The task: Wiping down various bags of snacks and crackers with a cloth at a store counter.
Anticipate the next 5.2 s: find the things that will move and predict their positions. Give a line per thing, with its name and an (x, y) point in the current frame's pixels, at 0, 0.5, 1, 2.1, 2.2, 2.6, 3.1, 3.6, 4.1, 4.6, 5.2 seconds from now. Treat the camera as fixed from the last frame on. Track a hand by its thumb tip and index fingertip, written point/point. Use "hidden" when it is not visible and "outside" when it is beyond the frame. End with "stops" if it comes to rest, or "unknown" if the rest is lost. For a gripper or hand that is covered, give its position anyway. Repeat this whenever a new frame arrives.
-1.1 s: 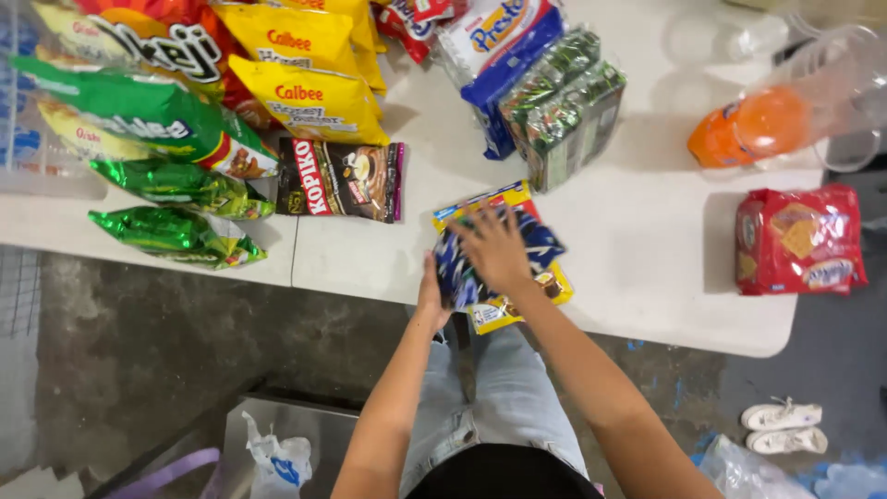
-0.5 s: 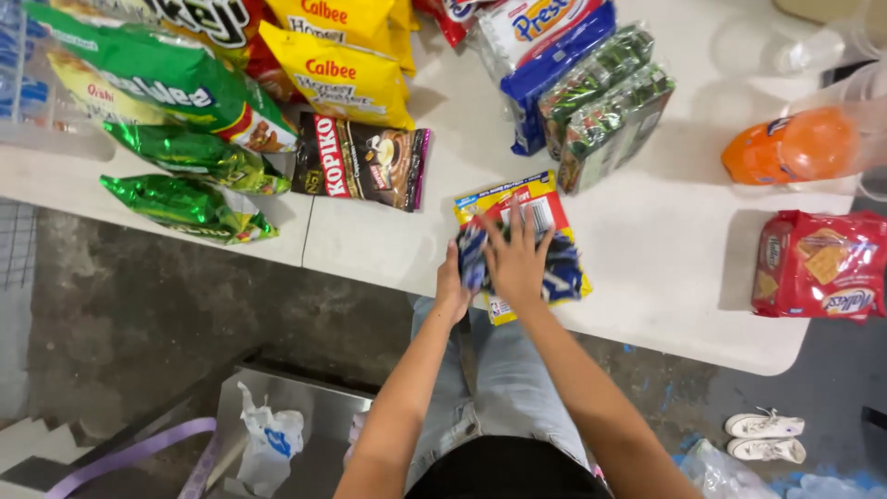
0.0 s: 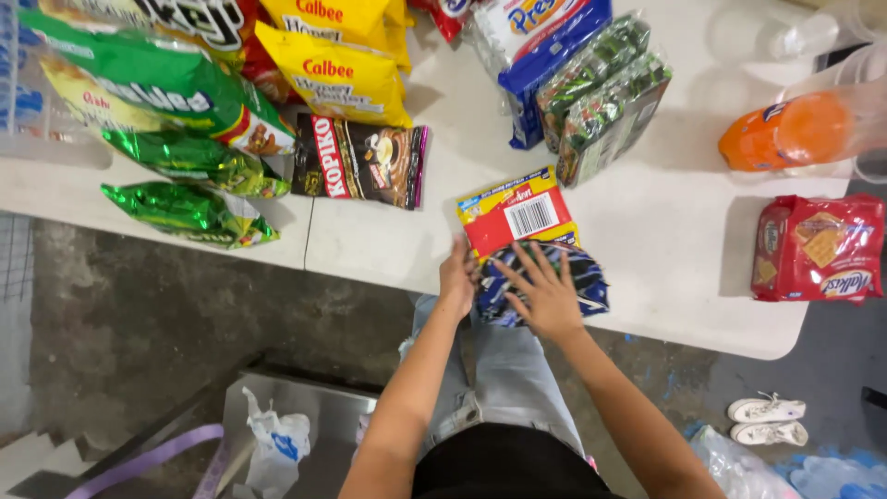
blue patterned cloth: (542, 283) (526, 215) (603, 296) (641, 277) (615, 273) (471, 257) (479, 279) (469, 215) (468, 222) (512, 208) (528, 212)
yellow Champion twin pack: (523, 238) (536, 246) (527, 240) (492, 248) (487, 248) (491, 250) (489, 239) (499, 249) (504, 241) (487, 250) (493, 292)
left hand: (459, 235)/(474, 242) (485, 253)/(475, 247) (488, 247)/(464, 228) (478, 282)/(480, 279) (469, 304)/(468, 287) (459, 298)/(426, 264) (450, 277)/(430, 253) (453, 277)/(431, 252) (451, 280)/(436, 249) (467, 277)/(436, 246) (457, 323)/(443, 298)
right hand: (502, 288)/(494, 256) (487, 210)/(484, 172) (590, 275)/(607, 248) (655, 293)/(680, 263) (635, 283)/(645, 247) (445, 292)/(429, 266) (462, 314)/(442, 287) (444, 245)/(434, 212) (442, 248)/(434, 215) (484, 234)/(481, 193) (506, 237)/(493, 204)

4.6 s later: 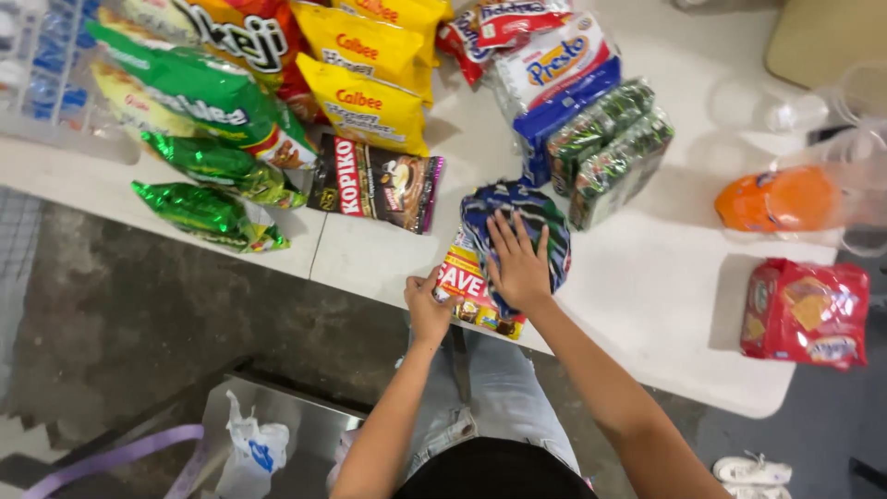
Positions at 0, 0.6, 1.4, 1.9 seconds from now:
blue patterned cloth: (516, 236) (531, 240) (604, 331) (604, 331)
yellow Champion twin pack: (488, 274) (491, 316) (444, 375) (371, 430)
dark Kopiko candy bag: (376, 183) (376, 183) (376, 183) (410, 237)
left hand: (468, 299)/(440, 267) (454, 343)/(442, 318) (429, 387)/(418, 371) (331, 442)/(326, 430)
right hand: (488, 258)/(487, 220) (508, 262)/(498, 231) (416, 209)/(439, 214) (429, 241)/(434, 235)

